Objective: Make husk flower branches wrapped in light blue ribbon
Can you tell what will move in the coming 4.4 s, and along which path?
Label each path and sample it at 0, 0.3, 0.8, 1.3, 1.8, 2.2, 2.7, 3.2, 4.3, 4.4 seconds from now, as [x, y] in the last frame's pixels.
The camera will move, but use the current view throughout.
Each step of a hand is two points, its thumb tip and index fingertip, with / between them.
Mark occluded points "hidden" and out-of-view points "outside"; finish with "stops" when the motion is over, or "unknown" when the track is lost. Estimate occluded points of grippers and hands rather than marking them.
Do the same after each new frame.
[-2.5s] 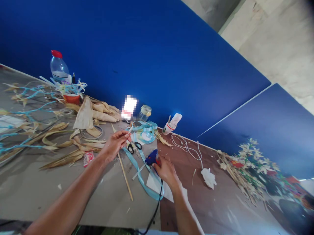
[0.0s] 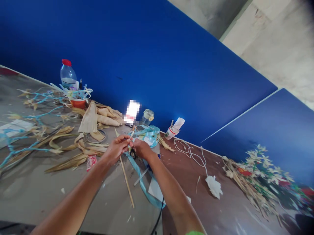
thin stem with corn husk tip: [132, 135] [133, 135] [133, 135] [134, 139] [129, 140] stops
left hand: [132, 141]/[132, 140] [133, 141]/[132, 140] [133, 141]/[132, 140] [134, 141]/[133, 141] [136, 143]/[135, 143] [137, 143]/[137, 143] [140, 146]/[137, 144] [139, 143]/[135, 145] [138, 144]/[137, 142] [138, 145]/[137, 143]
right hand: [134, 148]/[132, 148] [134, 147]/[132, 148] [138, 141]/[137, 141] [141, 141]/[141, 139] [141, 139]/[141, 143] [141, 140]/[139, 144] [141, 140]/[138, 144] stops

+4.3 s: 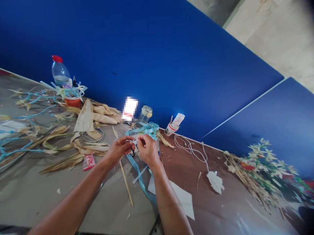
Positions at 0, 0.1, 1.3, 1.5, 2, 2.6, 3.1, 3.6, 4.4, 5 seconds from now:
left hand: [135, 142]/[135, 140] [135, 143]/[135, 140] [136, 143]/[136, 142] [136, 143]/[136, 142] [136, 143]/[136, 143] [135, 140]/[133, 142] [136, 141]/[133, 145] stops
right hand: [139, 140]/[136, 142] [139, 140]/[136, 142] [139, 140]/[137, 142] [139, 140]/[137, 142] [139, 140]/[136, 142] [140, 139]/[139, 139] [135, 140]/[134, 140] [134, 143]/[135, 142] stops

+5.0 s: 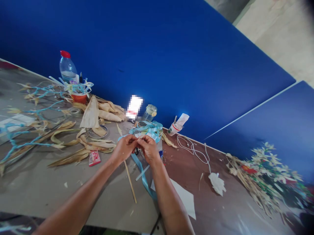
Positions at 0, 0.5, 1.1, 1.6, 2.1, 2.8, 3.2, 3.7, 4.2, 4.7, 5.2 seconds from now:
right hand: [138, 140]/[141, 140] [140, 138]/[140, 140] [139, 138]/[141, 140] [140, 138]/[140, 136] [145, 134]/[143, 135] [146, 135]/[145, 138] [146, 136]/[145, 139] [145, 136]/[146, 139] [144, 139]/[144, 138] stops

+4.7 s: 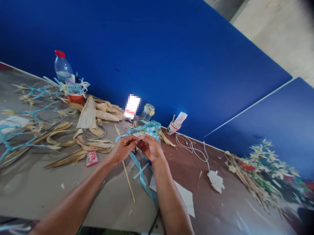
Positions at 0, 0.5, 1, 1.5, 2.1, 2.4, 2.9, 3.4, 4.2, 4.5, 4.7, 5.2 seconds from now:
right hand: [141, 138]/[142, 138] [141, 138]/[143, 138] [141, 138]/[143, 138] [145, 134]/[143, 134] [136, 139]/[139, 138] [136, 139]/[139, 140] [136, 138]/[137, 140] [137, 138]/[138, 141] [137, 137]/[137, 135] stops

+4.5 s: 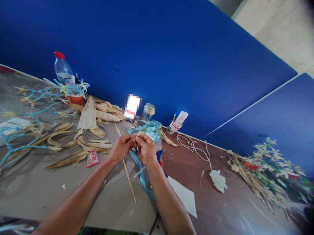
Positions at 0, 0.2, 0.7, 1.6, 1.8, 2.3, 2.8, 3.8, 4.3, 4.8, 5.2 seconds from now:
thin stem with corn husk tip: [133, 136] [133, 137] [134, 136] [136, 132] [136, 130] [135, 133] [115, 125] [115, 124] [119, 127] [123, 127] [123, 128]
left hand: [138, 139]/[135, 145] [138, 139]/[136, 145] [137, 138]/[135, 143] [133, 135]/[131, 135] [134, 136]/[132, 137] [136, 137]/[134, 137] [117, 126]/[116, 125] [118, 127]/[118, 128] [120, 129]/[121, 130] [125, 132]/[123, 130] [128, 132]/[125, 132]
right hand: [136, 137]/[136, 136] [136, 138]/[136, 137] [136, 138]/[136, 135] [148, 132]/[147, 133] [143, 134]/[141, 129] [141, 135]/[137, 132] [144, 133]/[144, 139] [124, 142]/[127, 135] [134, 137]/[132, 137] [131, 141]/[129, 142] [129, 142]/[127, 142]

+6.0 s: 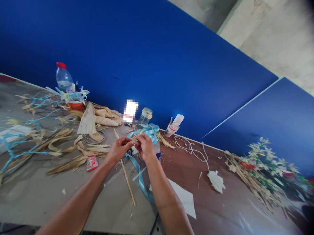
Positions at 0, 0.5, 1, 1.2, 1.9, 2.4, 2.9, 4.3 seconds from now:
thin stem with corn husk tip: [133, 140] [138, 138] [139, 137] [137, 135] [133, 135] [132, 135] [129, 134] [127, 133]
left hand: [135, 142]/[132, 143] [138, 142]/[133, 147] [136, 142]/[131, 146] [133, 140]/[129, 143] [130, 138]/[126, 141] [129, 138]/[128, 138] [127, 138]/[126, 139] [127, 137]/[125, 137]
right hand: [137, 135]/[139, 137] [137, 139]/[136, 138] [150, 135]/[151, 135] [155, 132]/[153, 137] [131, 151]/[137, 146] [134, 152]/[137, 146] [135, 153]/[139, 148] [147, 149]/[142, 144]

